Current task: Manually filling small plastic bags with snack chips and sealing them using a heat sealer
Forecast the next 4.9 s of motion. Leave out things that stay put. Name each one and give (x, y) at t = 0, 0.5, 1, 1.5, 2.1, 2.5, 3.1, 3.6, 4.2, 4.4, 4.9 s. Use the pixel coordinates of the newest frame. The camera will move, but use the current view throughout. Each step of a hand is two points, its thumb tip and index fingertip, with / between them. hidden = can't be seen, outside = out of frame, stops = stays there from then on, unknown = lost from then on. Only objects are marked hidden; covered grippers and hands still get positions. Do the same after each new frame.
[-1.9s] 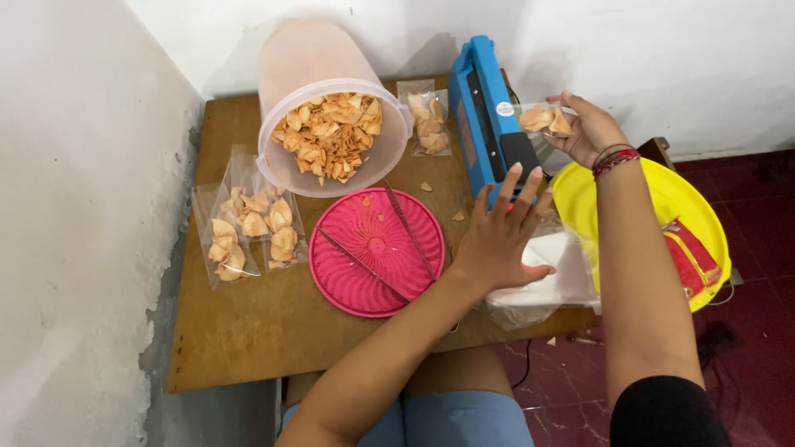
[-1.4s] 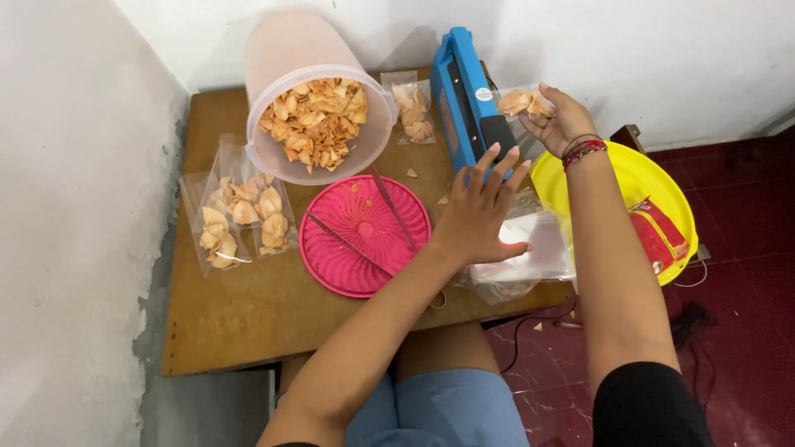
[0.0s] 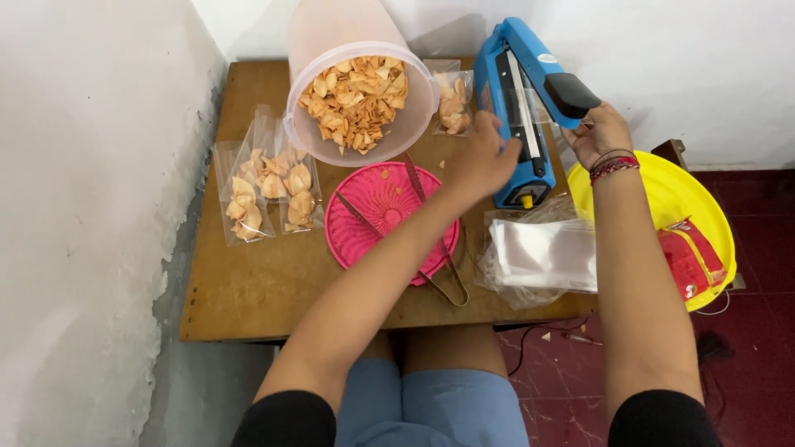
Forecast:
small clear bag of chips: (547, 109) (549, 110) (549, 106) (594, 233) (606, 343) (581, 409) (529, 442) outside outside outside outside
left hand: (520, 147)/(501, 124) (507, 113)/(504, 128) (511, 105)/(511, 123) (514, 221)/(508, 217) (507, 272)/(515, 261) (507, 293)/(497, 293) (522, 335)/(497, 333) (514, 348)/(455, 354) (489, 372)/(455, 363) (478, 378)/(439, 370) (464, 384)/(431, 378)
right hand: (577, 107)/(587, 101) (581, 106)/(590, 97) (584, 108)/(589, 96) (600, 227)/(618, 219) (596, 294)/(634, 279) (564, 322)/(607, 295) (531, 318)/(530, 315) (523, 331)/(519, 333) (509, 344)/(508, 342) (498, 359)/(496, 350) (493, 363)/(491, 353)

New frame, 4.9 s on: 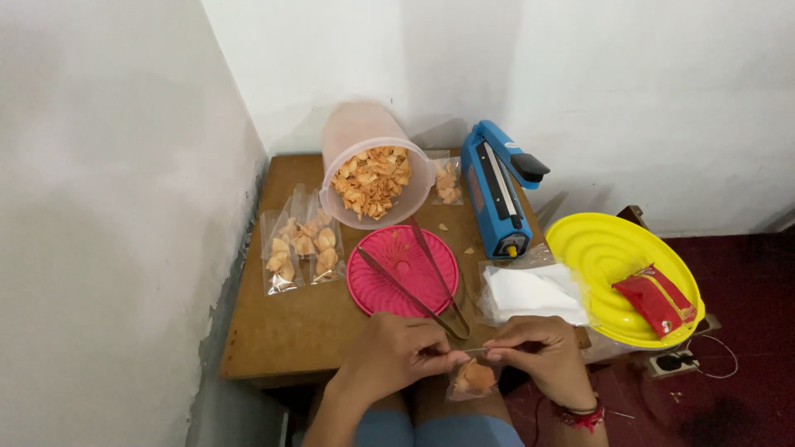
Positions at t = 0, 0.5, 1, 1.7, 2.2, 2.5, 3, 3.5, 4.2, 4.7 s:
small clear bag of chips: (473, 377) (472, 352) (462, 280) (442, 287) (385, 297) (385, 297) (365, 325) (456, 193) (436, 167) (438, 161)
left hand: (464, 356)/(438, 357) (458, 339)/(447, 341) (482, 323)/(469, 287) (455, 295)/(436, 251) (412, 264)/(393, 234) (405, 268)/(397, 253) (372, 264)/(368, 256) (306, 255)/(294, 244) (296, 259)/(274, 246) (299, 264)/(264, 249)
right hand: (487, 353)/(485, 345) (492, 338)/(489, 336) (480, 287)/(481, 287) (475, 299)/(478, 270) (456, 260)/(456, 257) (427, 305)/(434, 297) (403, 376)/(402, 339) (470, 206)/(487, 187) (444, 184)/(461, 156) (442, 189)/(449, 164)

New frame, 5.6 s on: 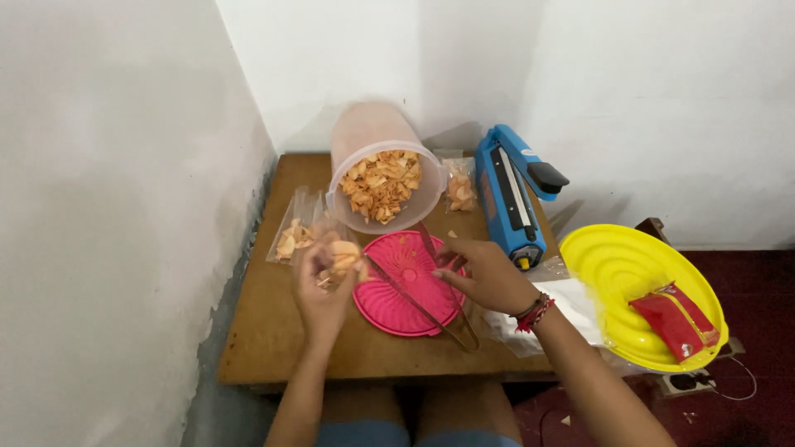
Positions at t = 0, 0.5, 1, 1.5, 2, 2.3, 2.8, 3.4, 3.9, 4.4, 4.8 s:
small clear bag of chips: (339, 261) (458, 266) (459, 276) (441, 267) (441, 274) (464, 272) (499, 279) (568, 279) (564, 244) (521, 259) (519, 284)
left hand: (363, 267)/(326, 243) (471, 283)/(446, 243) (457, 268)/(444, 241) (432, 242)/(431, 233) (443, 248)/(440, 238) (457, 243)/(450, 237) (459, 254)/(461, 245) (460, 250)/(457, 255) (479, 231)/(464, 221) (541, 273)/(536, 234) (526, 305)/(525, 268)
right hand: (438, 273)/(438, 255) (473, 248)/(467, 245) (472, 241)/(466, 244) (466, 237)/(463, 244) (491, 239)/(487, 233) (514, 286)/(490, 270) (509, 293)/(509, 290) (595, 289)/(589, 273) (588, 247)/(581, 235) (530, 289)/(514, 267) (519, 309)/(501, 285)

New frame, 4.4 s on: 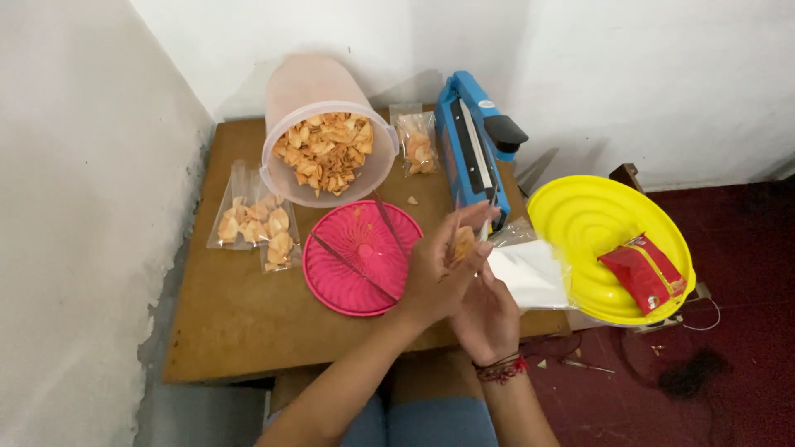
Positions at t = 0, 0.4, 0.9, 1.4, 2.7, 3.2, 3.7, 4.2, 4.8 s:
small clear bag of chips: (463, 245) (463, 268) (447, 287) (454, 306) (472, 324) (487, 307) (522, 258) (539, 156) (531, 134)
left hand: (494, 252)/(489, 206) (478, 288)/(478, 246) (464, 318)/(458, 276) (450, 305)/(453, 266) (465, 290)/(464, 279) (479, 276)/(479, 268) (455, 224)/(459, 216) (530, 235)/(550, 198) (525, 184)/(537, 139)
right hand: (488, 264)/(472, 239) (475, 288)/(456, 261) (496, 274)/(491, 274) (492, 279)/(490, 277) (482, 286)/(477, 283) (505, 278)/(497, 276) (520, 232)/(518, 234) (513, 145)/(509, 156) (501, 130)/(491, 135)

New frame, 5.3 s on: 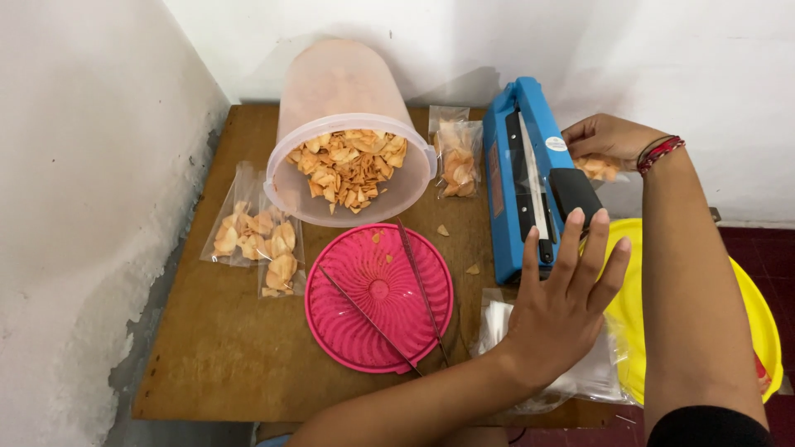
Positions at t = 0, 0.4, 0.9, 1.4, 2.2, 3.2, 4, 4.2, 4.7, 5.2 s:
small clear bag of chips: (594, 168) (590, 169) (587, 171) (585, 168) (583, 172) (582, 167) (584, 171) (588, 169) (583, 165) (563, 171)
left hand: (588, 280)/(626, 241) (572, 294)/(604, 258) (564, 290)/(591, 263) (563, 294)/(589, 266) (561, 303)/(580, 262) (573, 333)/(566, 274) (567, 330)/(570, 275) (561, 331)/(571, 276) (525, 313)/(578, 276) (540, 280)/(558, 230)
right hand: (566, 154)/(557, 165) (562, 155)/(565, 162) (559, 158)/(557, 162) (556, 157)/(552, 161) (556, 159)/(551, 162) (601, 142)/(584, 146) (591, 152)/(586, 145) (591, 151)/(586, 144) (591, 146)/(588, 142) (601, 146)/(600, 142)

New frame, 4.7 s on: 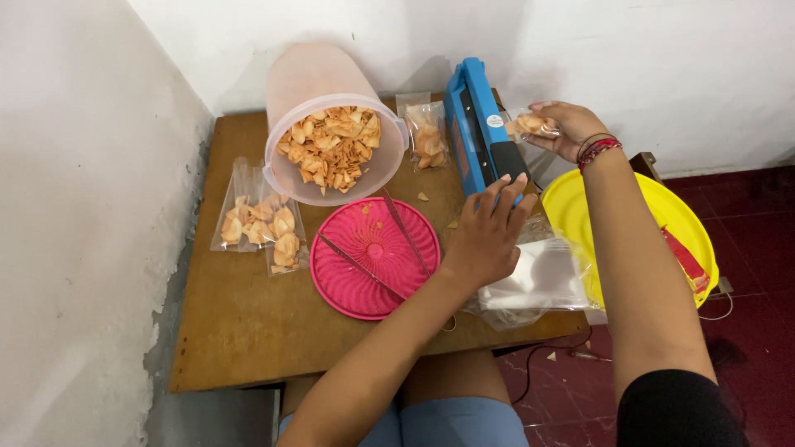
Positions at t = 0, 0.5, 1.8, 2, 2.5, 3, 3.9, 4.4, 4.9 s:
blue heat sealer: (481, 132) (487, 147) stops
small clear bag of chips: (529, 124) (516, 136) (503, 132) (504, 131) (502, 133) (524, 147) (464, 280) (441, 339) (437, 343)
left hand: (498, 240)/(531, 197) (504, 209)/(507, 160) (468, 134)/(473, 150) (470, 133)/(474, 147) (464, 132)/(470, 144) (464, 137)/(468, 154) (435, 254)/(429, 252) (440, 330)/(436, 322) (414, 337)/(425, 328)
right hand: (532, 106)/(530, 105) (543, 109)/(542, 107) (542, 108)/(541, 105) (542, 108)/(542, 104) (542, 109)/(542, 106) (551, 121)/(549, 117) (494, 273)/(499, 258) (458, 305)/(460, 307) (450, 298)/(452, 303)

